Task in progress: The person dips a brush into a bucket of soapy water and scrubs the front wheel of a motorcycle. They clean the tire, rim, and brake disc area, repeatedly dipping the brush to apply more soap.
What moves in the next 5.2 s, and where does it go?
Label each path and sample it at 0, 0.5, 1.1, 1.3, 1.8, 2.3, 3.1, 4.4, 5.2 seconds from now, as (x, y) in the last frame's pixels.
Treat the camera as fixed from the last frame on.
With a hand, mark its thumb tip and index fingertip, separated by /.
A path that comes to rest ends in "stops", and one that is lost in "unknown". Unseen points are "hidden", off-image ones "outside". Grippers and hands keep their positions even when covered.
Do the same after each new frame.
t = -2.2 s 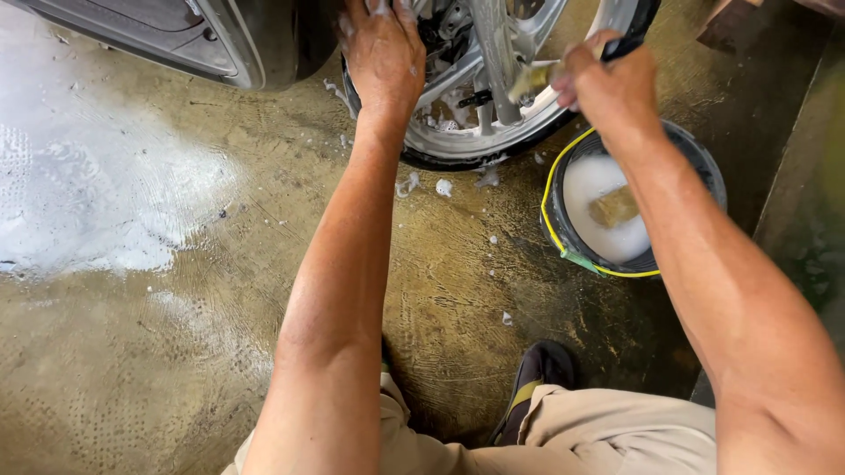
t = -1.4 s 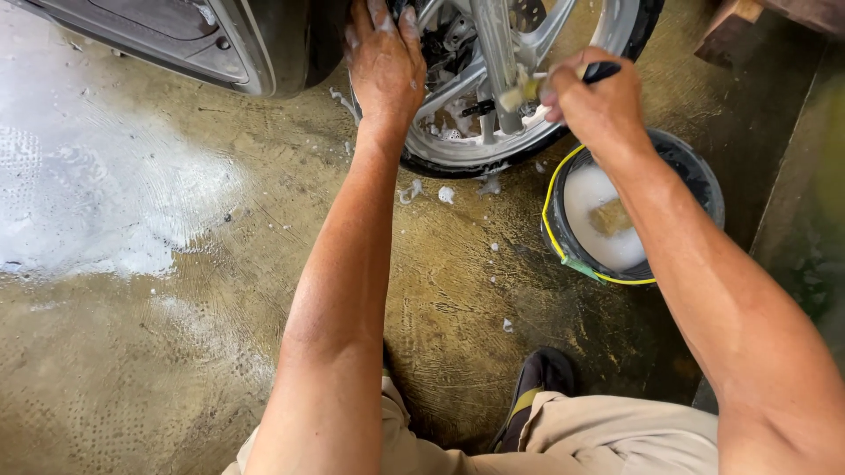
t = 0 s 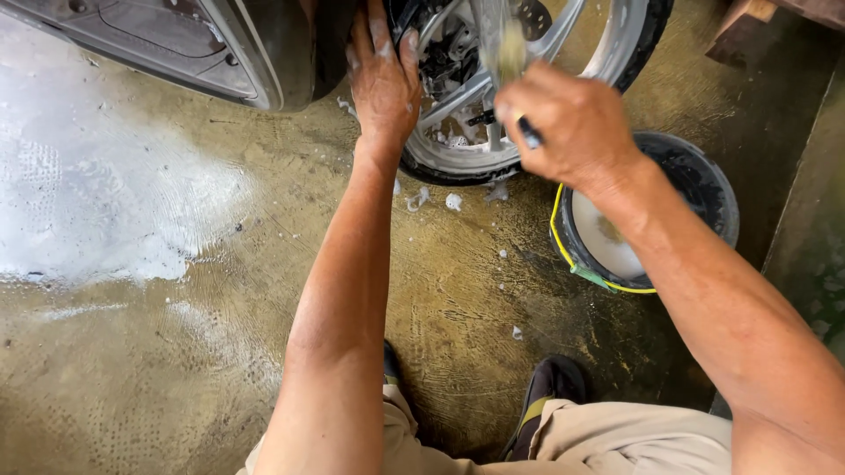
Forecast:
black-handled brush with pale bristles: (516, 90) (454, 102) (464, 93) (455, 109) (451, 134) (484, 87) (447, 131) (479, 89) (450, 136)
right hand: (514, 97)/(513, 106) (465, 117)/(450, 88) (465, 113)/(456, 90) (461, 122)/(447, 101) (459, 131)/(447, 110) (472, 106)/(469, 73) (457, 141)/(440, 112) (470, 113)/(469, 73) (465, 146)/(442, 111)

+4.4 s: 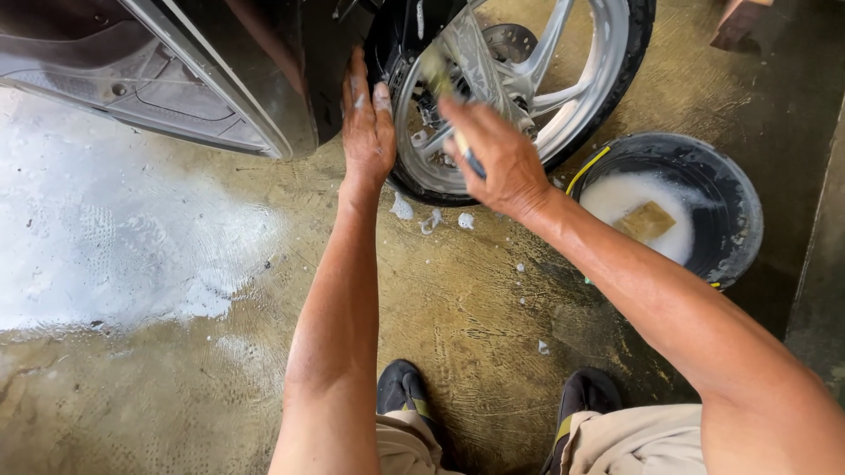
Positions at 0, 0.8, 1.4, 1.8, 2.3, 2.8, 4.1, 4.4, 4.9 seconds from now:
black-handled brush with pale bristles: (454, 121) (434, 166) (464, 118) (434, 150) (438, 135) (439, 129) (435, 119) (439, 128) (430, 135)
left hand: (379, 88)/(355, 52) (376, 88)/(352, 52) (376, 89)/(353, 53) (377, 88)/(354, 54) (380, 89)/(356, 55) (396, 94)/(359, 56) (401, 122)/(343, 70) stops
right hand: (449, 144)/(442, 108) (451, 173)/(423, 144) (450, 136)/(442, 102) (433, 157)/(427, 125) (443, 150)/(439, 122) (453, 148)/(442, 124) (462, 135)/(433, 104) (443, 134)/(435, 109) (433, 135)/(425, 114)

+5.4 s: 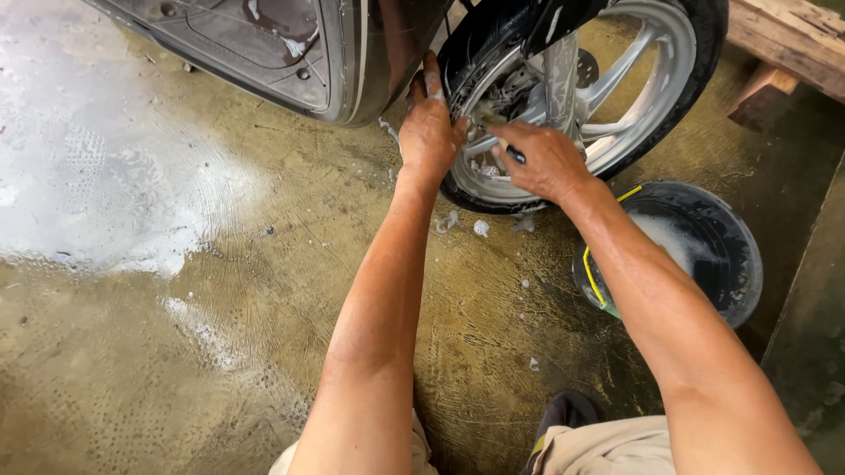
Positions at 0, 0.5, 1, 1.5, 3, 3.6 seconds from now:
black-handled brush with pale bristles: (496, 140) (515, 107) (510, 132) (503, 140) (556, 138) (577, 151)
left hand: (461, 121)/(424, 55) (458, 128)/(424, 55) (460, 125)/(421, 57) (461, 123)/(410, 72) (480, 155)/(468, 168) (487, 165)/(490, 164)
right hand: (499, 144)/(495, 124) (516, 128)/(510, 106) (510, 150)/(500, 128) (506, 153)/(496, 127) (553, 141)/(548, 138) (577, 128)/(569, 150)

